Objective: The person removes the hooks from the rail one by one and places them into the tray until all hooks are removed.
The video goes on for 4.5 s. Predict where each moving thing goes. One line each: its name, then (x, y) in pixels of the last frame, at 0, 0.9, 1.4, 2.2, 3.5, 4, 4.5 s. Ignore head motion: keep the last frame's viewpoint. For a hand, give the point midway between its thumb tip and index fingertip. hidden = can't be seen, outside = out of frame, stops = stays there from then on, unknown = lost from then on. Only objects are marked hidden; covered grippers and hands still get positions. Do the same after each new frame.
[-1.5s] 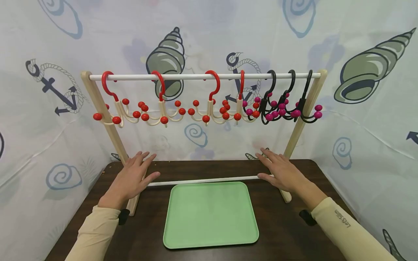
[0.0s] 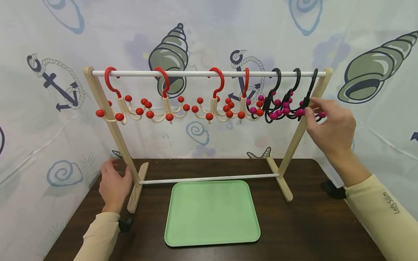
black hook with magenta balls: (306, 102) (304, 101) (307, 92) (302, 98) (309, 128) (301, 144) (261, 176)
left hand: (116, 163) (126, 166) stops
right hand: (302, 104) (298, 100) (301, 90) (298, 96) (306, 126) (297, 144) (257, 175)

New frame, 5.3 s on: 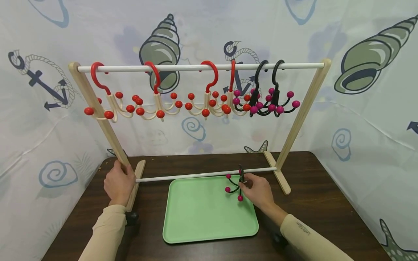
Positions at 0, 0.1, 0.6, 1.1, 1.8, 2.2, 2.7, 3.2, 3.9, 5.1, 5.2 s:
black hook with magenta balls: (276, 96) (276, 96) (276, 96) (276, 96) (276, 96) (276, 96) (276, 96) (276, 96) (277, 93) (302, 100) (304, 102)
right hand: (234, 181) (233, 180) (231, 178) (232, 178) (251, 165) (277, 131) (281, 91) (271, 90) (271, 91) (294, 96) (297, 98)

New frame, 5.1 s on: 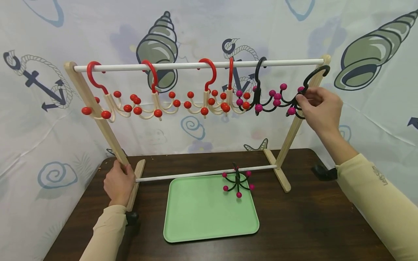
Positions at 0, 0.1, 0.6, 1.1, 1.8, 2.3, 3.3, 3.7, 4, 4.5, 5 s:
black hook with magenta balls: (301, 97) (304, 99) (299, 124) (266, 171) (250, 200) (244, 208) (242, 202) stops
right hand: (294, 93) (297, 96) (294, 121) (265, 169) (246, 200) (240, 209) (237, 201) (239, 200) (245, 194) (259, 158) (266, 102)

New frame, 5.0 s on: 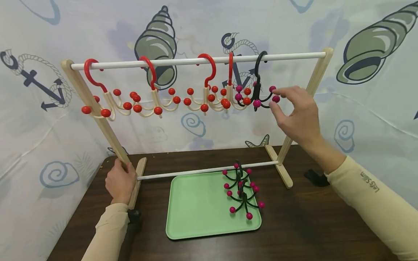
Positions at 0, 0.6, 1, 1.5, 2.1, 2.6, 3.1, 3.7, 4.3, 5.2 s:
black hook with magenta balls: (257, 89) (256, 88) (257, 89) (262, 85) (281, 83) (263, 130) (230, 161) (213, 171) (215, 172) (217, 178)
right hand: (266, 98) (251, 87) (251, 89) (258, 85) (276, 85) (257, 127) (224, 160) (206, 171) (207, 172) (212, 176)

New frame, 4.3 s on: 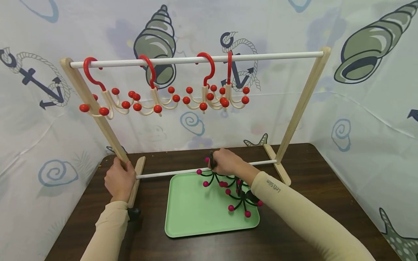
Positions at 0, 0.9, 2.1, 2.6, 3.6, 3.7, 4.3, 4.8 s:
red and cream hook with red balls: (229, 89) (229, 89) (229, 89) (229, 89) (228, 89) (228, 88) (238, 86) (259, 83)
right hand: (206, 170) (211, 174) (218, 162) (226, 137) (221, 89) (221, 89) (232, 85) (253, 82)

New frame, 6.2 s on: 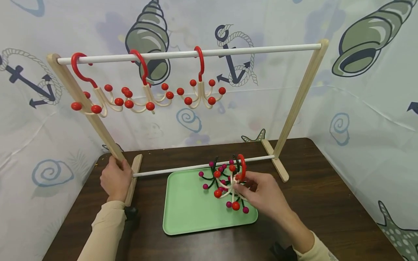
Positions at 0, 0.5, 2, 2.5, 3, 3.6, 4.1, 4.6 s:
red and cream hook with red balls: (234, 184) (211, 209) (211, 195) stops
right hand: (229, 185) (206, 207) (205, 193) (208, 193) (216, 186) (220, 122) (206, 83) (194, 85)

